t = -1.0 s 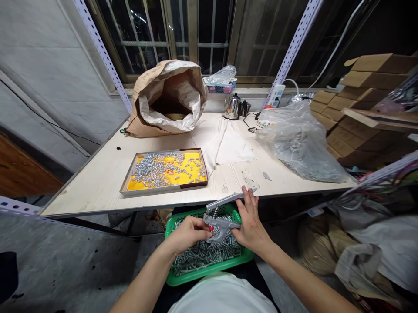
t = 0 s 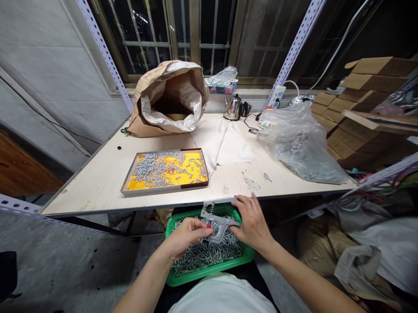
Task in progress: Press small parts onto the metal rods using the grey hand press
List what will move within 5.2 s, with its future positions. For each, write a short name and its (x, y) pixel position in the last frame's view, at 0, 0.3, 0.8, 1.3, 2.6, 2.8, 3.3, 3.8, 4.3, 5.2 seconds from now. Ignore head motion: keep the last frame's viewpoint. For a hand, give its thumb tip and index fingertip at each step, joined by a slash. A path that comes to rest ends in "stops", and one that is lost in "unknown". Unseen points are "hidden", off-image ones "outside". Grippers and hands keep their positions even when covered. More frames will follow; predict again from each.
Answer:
grey hand press: (221, 221) (221, 215) (219, 219) (232, 224) (235, 227) (235, 221) (228, 213) (226, 218) (226, 218) (221, 227)
small metal rod part: hidden hidden hidden hidden hidden (179, 158) (215, 219) (215, 225) (215, 226) (211, 237)
left hand: (215, 231)/(214, 235) (202, 211)/(209, 220) (212, 228)/(207, 236) (197, 228)/(196, 237) (185, 158)/(182, 155) (180, 164)/(181, 161) (215, 217)/(206, 202) (215, 224)/(212, 204) (217, 226)/(211, 205) (213, 236)/(211, 245)
right hand: (234, 220)/(232, 203) (231, 214)/(235, 213) (229, 211)/(229, 200) (245, 220)/(248, 201) (246, 221)/(250, 207) (247, 215)/(250, 202) (244, 210)/(243, 190) (242, 217)/(240, 197) (241, 212)/(238, 200) (233, 222)/(231, 209)

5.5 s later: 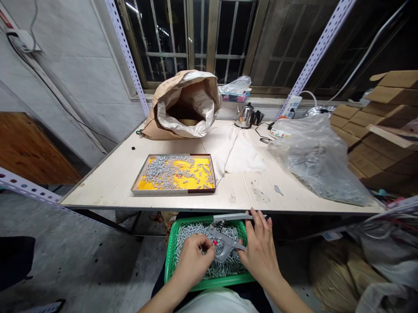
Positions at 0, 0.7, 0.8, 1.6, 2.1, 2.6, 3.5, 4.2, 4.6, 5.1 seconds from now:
grey hand press: (227, 241) (238, 251) (238, 249) (230, 227) (228, 229) (223, 221) (223, 240) (239, 242) (237, 228) (226, 224)
small metal rod part: hidden hidden hidden (218, 231) (216, 236) (216, 230) (209, 248) hidden hidden hidden
small metal rod part: hidden hidden hidden hidden hidden hidden hidden hidden (187, 176) (213, 230)
left hand: (212, 247)/(213, 256) (188, 204)/(192, 206) (183, 184)/(186, 184) (221, 229)/(215, 234) (217, 237)/(213, 241) (203, 217)/(213, 233) (209, 248)/(210, 256) (184, 179)/(189, 179) (188, 183)/(192, 182) (217, 231)/(212, 231)
right hand: (244, 239)/(243, 220) (254, 246)/(255, 226) (252, 244)/(254, 224) (245, 225)/(246, 202) (245, 226)/(242, 208) (234, 221)/(236, 222) (239, 235)/(235, 214) (255, 239)/(255, 219) (253, 227)/(251, 211) (244, 225)/(238, 207)

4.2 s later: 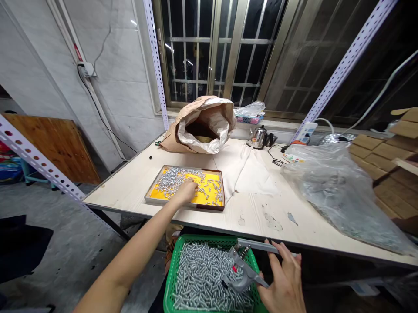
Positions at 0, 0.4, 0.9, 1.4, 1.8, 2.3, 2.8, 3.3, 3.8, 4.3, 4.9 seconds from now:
grey hand press: (247, 269) (245, 253) (234, 246) (233, 255) (232, 255) (231, 243) (238, 259) (253, 263) (252, 265) (255, 268) (256, 271)
small metal rod part: hidden (198, 189) (220, 249) (219, 262) (219, 263) (218, 252) hidden hidden hidden hidden hidden
left hand: (195, 191)/(199, 192) (198, 196)/(202, 196) (224, 251)/(218, 251) (221, 267)/(217, 266) (223, 269)/(219, 266) (218, 238)/(220, 259) (209, 249)/(207, 258) (217, 293)/(220, 257) (203, 209)/(206, 209) (208, 191)/(206, 190) (209, 178)/(206, 174)
right hand: (265, 269)/(266, 245) (263, 255)/(261, 235) (253, 250)/(248, 228) (250, 259)/(245, 233) (249, 252)/(244, 235) (241, 244)/(243, 239) (252, 256)/(252, 237) (262, 260)/(266, 246) (262, 264)/(268, 249) (262, 267)/(269, 253) (265, 270)/(270, 255)

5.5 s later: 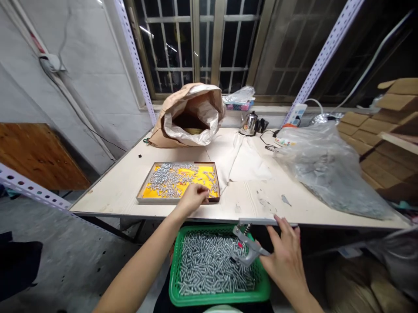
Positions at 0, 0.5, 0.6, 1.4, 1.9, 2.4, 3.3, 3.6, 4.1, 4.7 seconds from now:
grey hand press: (251, 244) (235, 240) (235, 243) (232, 232) (228, 250) (243, 262) (230, 236) (229, 240) (231, 246) (233, 249)
small metal rod part: (208, 191) (223, 248) (222, 251) (226, 242) (216, 261) hidden hidden hidden hidden hidden
small metal rod part: hidden hidden hidden hidden hidden hidden (210, 233) (214, 244) (218, 255) (219, 258)
left hand: (208, 193)/(209, 196) (227, 250)/(222, 251) (226, 255)/(222, 257) (215, 232)/(219, 245) (218, 260)/(214, 266) (195, 231)/(197, 226) (213, 233)/(209, 223) (216, 245)/(208, 221) (215, 257)/(212, 220) (218, 259)/(212, 219)
right hand: (260, 243)/(265, 228) (250, 240)/(246, 217) (250, 243)/(246, 219) (244, 237)/(243, 237) (244, 247)/(240, 233) (263, 263)/(256, 238) (249, 236)/(246, 217) (241, 242)/(243, 220) (238, 246)/(242, 224) (239, 251)/(244, 225)

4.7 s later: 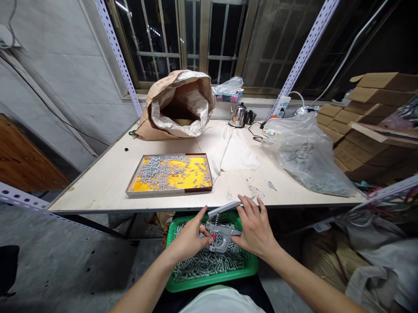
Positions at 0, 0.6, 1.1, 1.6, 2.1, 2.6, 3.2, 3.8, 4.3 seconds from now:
grey hand press: (225, 231) (225, 230) (224, 228) (227, 218) (222, 235) (233, 245) (229, 217) (221, 217) (218, 218)
small metal rod part: (212, 240) (214, 239) (213, 236) (222, 230) (211, 246) hidden hidden hidden hidden
small metal rod part: hidden hidden hidden hidden hidden hidden (194, 192) (209, 225) (207, 227)
left hand: (212, 241)/(205, 206) (217, 240)/(206, 207) (214, 236)/(202, 208) (198, 216)/(200, 213) (214, 245)/(213, 253) (189, 210)/(186, 210) (196, 191)/(195, 195) (211, 224)/(211, 229) (208, 226)/(209, 233)
right hand: (231, 232)/(235, 209) (230, 230)/(237, 204) (228, 228)/(235, 204) (237, 219)/(237, 218) (234, 229)/(231, 219) (248, 241)/(243, 224) (245, 216)/(241, 199) (233, 216)/(232, 194) (232, 213)/(228, 198)

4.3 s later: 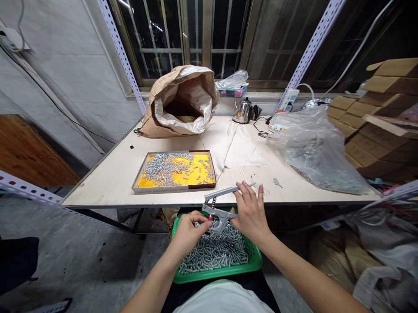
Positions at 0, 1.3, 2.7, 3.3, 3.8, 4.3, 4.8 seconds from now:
grey hand press: (221, 214) (232, 242) (225, 216) (227, 221) (226, 218) (220, 214) (225, 232)
small metal rod part: hidden hidden (214, 223) (216, 230) (214, 227) (214, 224) (214, 241)
left hand: (212, 222)/(212, 228) (203, 236)/(203, 237) (216, 222)/(211, 225) (219, 231)/(216, 233) (218, 226)/(214, 230) (206, 210)/(213, 224) (215, 239)/(214, 248)
right hand: (236, 209)/(231, 194) (246, 240)/(241, 225) (240, 214)/(234, 195) (243, 222)/(238, 197) (242, 215)/(237, 197) (231, 216)/(234, 213) (240, 234)/(237, 216)

